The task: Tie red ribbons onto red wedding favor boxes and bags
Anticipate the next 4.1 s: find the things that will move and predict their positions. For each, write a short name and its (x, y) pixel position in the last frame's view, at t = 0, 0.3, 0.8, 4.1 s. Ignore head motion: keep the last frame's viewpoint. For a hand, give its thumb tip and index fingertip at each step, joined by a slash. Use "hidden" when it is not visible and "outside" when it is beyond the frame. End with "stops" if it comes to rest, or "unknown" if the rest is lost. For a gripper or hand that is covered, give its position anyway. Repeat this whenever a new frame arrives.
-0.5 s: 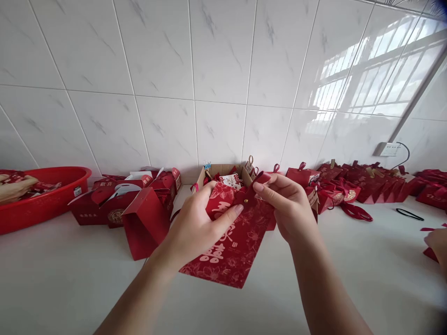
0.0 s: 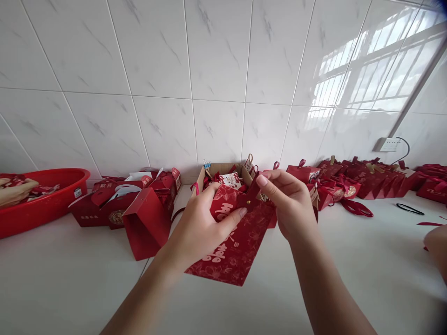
red floral-patterned favor box: (229, 237) (225, 232) (228, 231) (284, 201)
plain red favor box: (147, 223) (147, 223) (147, 223) (118, 213)
left hand: (246, 207)/(238, 194) (242, 205)/(233, 194) (239, 203)/(231, 193) (92, 169)/(17, 138)

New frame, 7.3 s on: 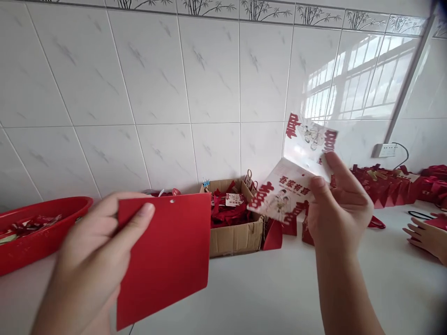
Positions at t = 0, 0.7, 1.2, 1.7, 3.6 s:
plain red favor box: (166, 253) (213, 260) (219, 257) (219, 259) (227, 248)
white folded wedding couple card: (295, 172) (224, 235) (223, 235) (223, 236) (228, 224)
left hand: (154, 207)/(148, 204) (199, 205)/(201, 205) (214, 207)/(208, 211) (213, 207)/(208, 211) (228, 208)/(221, 201)
right hand: (313, 177)/(335, 154) (234, 207)/(233, 212) (231, 209)/(236, 211) (232, 209)/(237, 211) (239, 199)/(246, 208)

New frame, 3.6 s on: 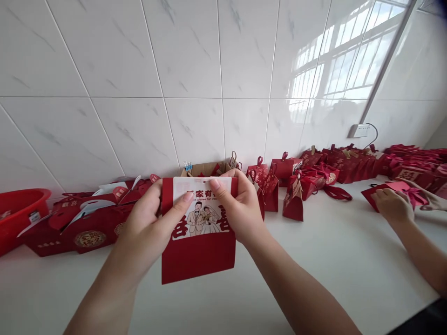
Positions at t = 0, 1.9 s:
right hand: (212, 179)/(223, 189) (224, 169)/(223, 168)

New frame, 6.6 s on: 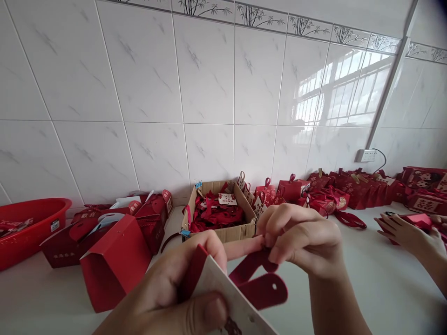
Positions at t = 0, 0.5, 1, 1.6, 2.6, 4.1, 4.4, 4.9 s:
plain red favor box: hidden (216, 294) (212, 287) (209, 295) (195, 272) (227, 269) (243, 240) (237, 263)
white folded wedding couple card: hidden (244, 308) (239, 301) (231, 307) (203, 238) (232, 252) (251, 225) (237, 253)
dark red ribbon strap: (257, 276) (258, 262) (248, 252) (253, 250) (317, 192) (229, 257) (247, 215) (196, 228)
right hand: (282, 257)/(277, 273) (276, 235)/(273, 227) (266, 230)/(252, 238) (274, 242)/(263, 258) (309, 199)/(321, 195) (242, 231)/(256, 227) (258, 206)/(273, 207) (241, 240)/(258, 233)

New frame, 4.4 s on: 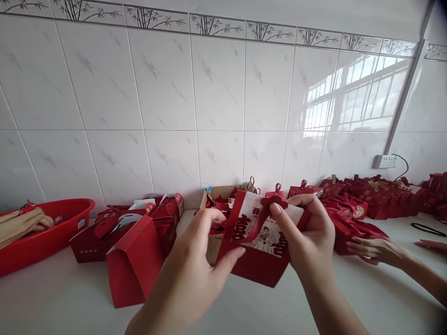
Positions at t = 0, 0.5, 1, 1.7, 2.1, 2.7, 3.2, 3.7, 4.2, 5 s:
plain red favor box: (258, 240) (254, 261) (245, 260) (246, 261) (252, 263) (254, 273) (238, 266) (238, 256) (249, 261) (239, 262)
white folded wedding couple card: (265, 226) (254, 252) (243, 262) (248, 262) (254, 261) (265, 260) (240, 247) (241, 244) (249, 250) (245, 255)
dark red ribbon strap: (261, 217) (217, 225) (216, 290) (224, 283) (226, 282) (241, 260) (231, 217) (241, 232) (240, 222) (244, 223)
left hand: (236, 244)/(225, 226) (187, 214)/(175, 214) (214, 237)/(208, 224) (236, 252)/(248, 250) (240, 260)/(250, 260) (249, 256)/(250, 251) (238, 225)/(240, 216) (240, 232)/(241, 235) (247, 233)/(248, 225) (246, 233)/(247, 230)
right hand: (273, 208)/(288, 210) (258, 239)/(274, 234) (250, 287)/(259, 287) (256, 281)/(264, 285) (256, 281)/(267, 281) (258, 260)/(276, 251) (241, 229)/(246, 214) (243, 237)/(240, 230) (256, 243)/(250, 233) (249, 238)/(245, 226)

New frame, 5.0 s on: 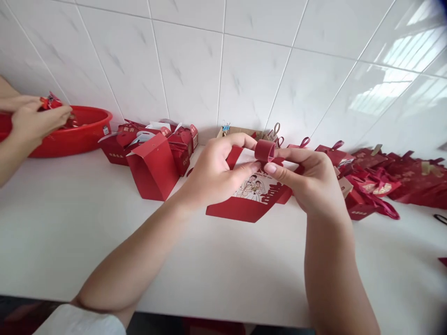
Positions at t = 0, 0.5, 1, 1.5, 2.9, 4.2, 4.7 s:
plain red favor box: (248, 189) (251, 188) (267, 164) (267, 172) (245, 182) (347, 223) (350, 207)
white folded wedding couple card: (256, 184) (259, 183) (275, 167) (273, 172) (253, 172) (349, 210) (358, 196)
dark red ribbon strap: (264, 153) (262, 153) (270, 214) (268, 211) (255, 143) (368, 183) (388, 179)
left hand: (263, 164)/(265, 161) (263, 162)/(266, 159) (262, 182)/(282, 201) (264, 184)/(282, 197) (256, 157)/(252, 139) (235, 134)/(234, 122) (247, 144)/(241, 128)
right hand: (266, 169)/(264, 157) (266, 167)/(265, 154) (283, 197)/(287, 177) (284, 193)/(290, 184) (259, 156)/(271, 153) (347, 188)/(353, 188) (371, 177)/(371, 178)

